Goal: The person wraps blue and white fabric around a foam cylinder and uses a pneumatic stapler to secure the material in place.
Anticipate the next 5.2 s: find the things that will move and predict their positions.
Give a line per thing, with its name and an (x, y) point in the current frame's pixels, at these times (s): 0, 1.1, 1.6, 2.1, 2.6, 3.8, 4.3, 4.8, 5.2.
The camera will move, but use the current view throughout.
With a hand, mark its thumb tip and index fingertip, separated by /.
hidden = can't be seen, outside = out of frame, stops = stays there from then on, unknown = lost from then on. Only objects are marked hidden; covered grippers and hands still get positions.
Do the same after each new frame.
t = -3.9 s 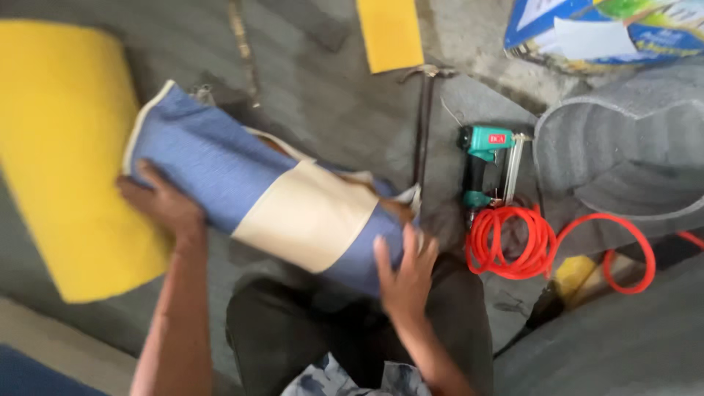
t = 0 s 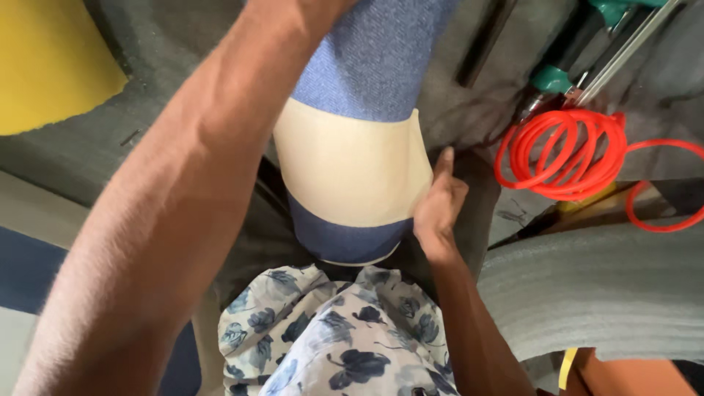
blue and cream fabric-covered foam cylinder: (357, 105) (362, 39) (356, 54) (353, 43) (337, 72) (348, 55) (345, 73) (386, 22) outside
left hand: (340, 43)/outside (445, 166)/(457, 125) (459, 171)/(494, 125) (459, 173)/(498, 136) (347, 187)/(292, 144) unknown
right hand: (444, 156)/(419, 191) (443, 115)/(423, 138) (445, 123)/(438, 123) (423, 129)/(436, 106) (419, 120)/(396, 150) (450, 122)/(425, 165) (459, 112)/(432, 149) (458, 75)/(429, 110) (452, 76)/(424, 108)

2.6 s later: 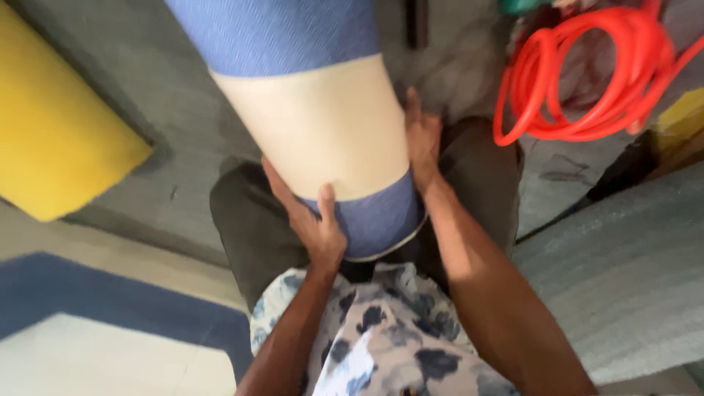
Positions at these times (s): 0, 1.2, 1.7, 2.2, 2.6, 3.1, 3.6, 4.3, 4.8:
blue and cream fabric-covered foam cylinder: (299, 77) (312, 56) (318, 72) (342, 9) outside outside outside outside outside
teal pneumatic stapler: (530, 6) (530, 6) (530, 6) (530, 6) (530, 6) (530, 6) outside (451, 145) (452, 127)
red coiled air hose: (588, 75) (588, 75) (588, 75) (588, 75) (588, 75) (588, 75) (635, 127) (539, 180) (550, 162)
right hand: (409, 91)/(398, 128) (426, 85)/(418, 136) (437, 70)/(425, 117) (431, 30)/(416, 77) (427, 34)/(411, 76) outside outside (477, 111)/(467, 141) (467, 104)/(441, 134)

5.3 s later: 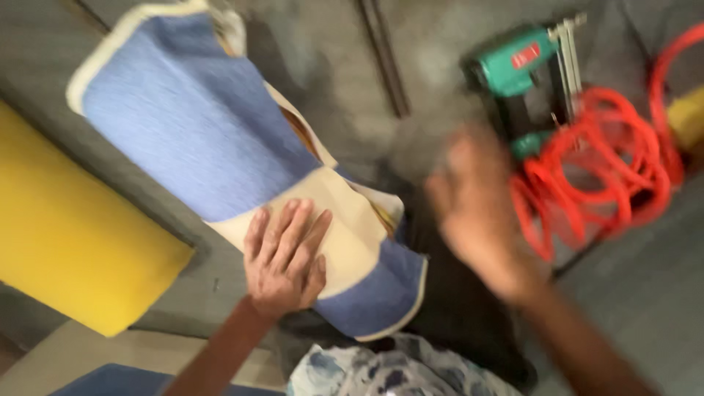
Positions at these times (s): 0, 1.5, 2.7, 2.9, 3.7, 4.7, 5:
blue and cream fabric-covered foam cylinder: (242, 176) (284, 191) (237, 192) (227, 178) (221, 187) (205, 174) (207, 176)
teal pneumatic stapler: (528, 88) (528, 88) (528, 88) (528, 88) (528, 88) (425, 259) (417, 258)
red coiled air hose: (594, 171) (594, 171) (594, 171) (594, 171) (594, 171) (513, 252) (508, 254)
left hand: (318, 242)/(315, 203) (379, 233)/(381, 184) (377, 205)/(423, 147) (345, 268)/(370, 234) (341, 272)/(315, 242) (327, 255)/(310, 234) (329, 252)/(310, 233)
right hand: (428, 170)/(449, 128) (369, 182)/(363, 148) (336, 191)/(338, 165) (363, 164)/(343, 172) (449, 138)/(509, 101) (411, 227)/(407, 254) (408, 224)/(396, 250)

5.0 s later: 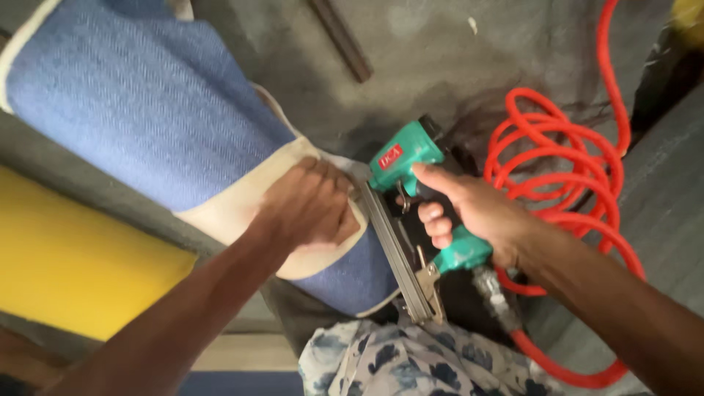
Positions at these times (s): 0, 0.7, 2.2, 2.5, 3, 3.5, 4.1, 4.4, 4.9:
blue and cream fabric-covered foam cylinder: (204, 154) (231, 154) (264, 153) (223, 134) (220, 129) (233, 125) (232, 110) (244, 113) (269, 132)
teal pneumatic stapler: (420, 200) (411, 153) (458, 16) (458, 16) (458, 16) (458, 16) (410, 138) (406, 139) (473, 26)
red coiled air hose: (556, 176) (575, 175) (621, 72) (621, 72) (621, 72) (621, 72) (575, 112) (572, 122) (651, 115)
left hand: (343, 207)/(322, 191) (323, 182)/(317, 110) (366, 78)/(370, 9) (271, 146)/(262, 102) (332, 191)/(320, 157) (330, 173)/(310, 138) (330, 165)/(318, 130) (330, 157)/(315, 108) (322, 158)/(331, 91)
right hand: (417, 163)/(411, 194) (408, 131)/(413, 158) (340, 103)/(335, 77) (327, 84)/(334, 110) (327, 80)/(335, 99) (428, 64)/(467, 0) (408, 117)/(400, 143) (406, 111)/(401, 141) (450, 59)/(474, 51)

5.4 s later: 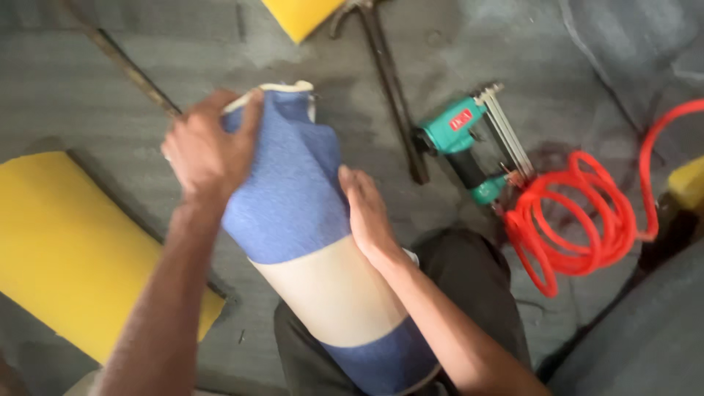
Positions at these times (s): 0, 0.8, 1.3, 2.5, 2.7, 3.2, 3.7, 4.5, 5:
blue and cream fabric-covered foam cylinder: (306, 236) (295, 290) (302, 301) (312, 287) (319, 270) (311, 295) (296, 301) (297, 281) (300, 305)
left hand: (260, 97)/(237, 97) (214, 209)/(203, 194) (257, 265)/(244, 253) (264, 271)/(223, 246) (296, 251)/(251, 216) (335, 215)/(320, 171) (260, 287)/(193, 271) (315, 309)/(259, 281) (325, 187)/(312, 142)
right hand: (348, 173)/(341, 179) (341, 197)/(347, 225) (359, 193)/(343, 200) (376, 172)/(379, 183) (380, 169)/(383, 181) (336, 204)/(345, 170) (351, 182)/(355, 209) (331, 195)/(338, 192) (319, 210)/(320, 188)

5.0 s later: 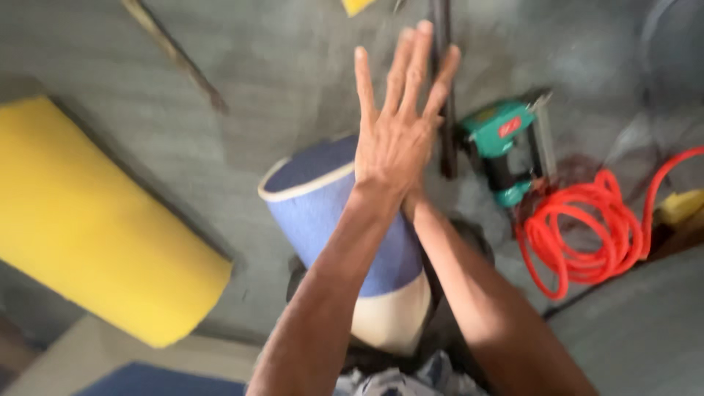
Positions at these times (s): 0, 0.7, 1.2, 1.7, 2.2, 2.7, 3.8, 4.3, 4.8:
blue and cream fabric-covered foam cylinder: (352, 242) (345, 215) (354, 196) (355, 199) (372, 182) (369, 188) (287, 177) (269, 158) (267, 150)
teal pneumatic stapler: (508, 148) (508, 148) (508, 148) (508, 148) (508, 148) (449, 164) (472, 235) (444, 251) (439, 234)
red coiled air hose: (583, 229) (583, 229) (583, 229) (583, 229) (583, 229) (545, 217) (529, 251) (516, 256) (517, 252)
left hand: (428, 110)/(446, 43) (370, 156)/(397, 107) (362, 178)/(398, 130) (372, 156)/(373, 125) (371, 146)/(370, 119) (372, 140)/(375, 114) (369, 197)/(353, 181) (349, 178)/(347, 181) (350, 178)/(345, 182)
right hand: (385, 135)/(381, 107) (389, 92)/(382, 106) (366, 83)/(356, 101) (390, 82)/(368, 111) (480, 136)/(524, 96) (469, 139)/(443, 161) (501, 206)/(466, 234) (471, 228)/(432, 243) (455, 205)/(424, 229)

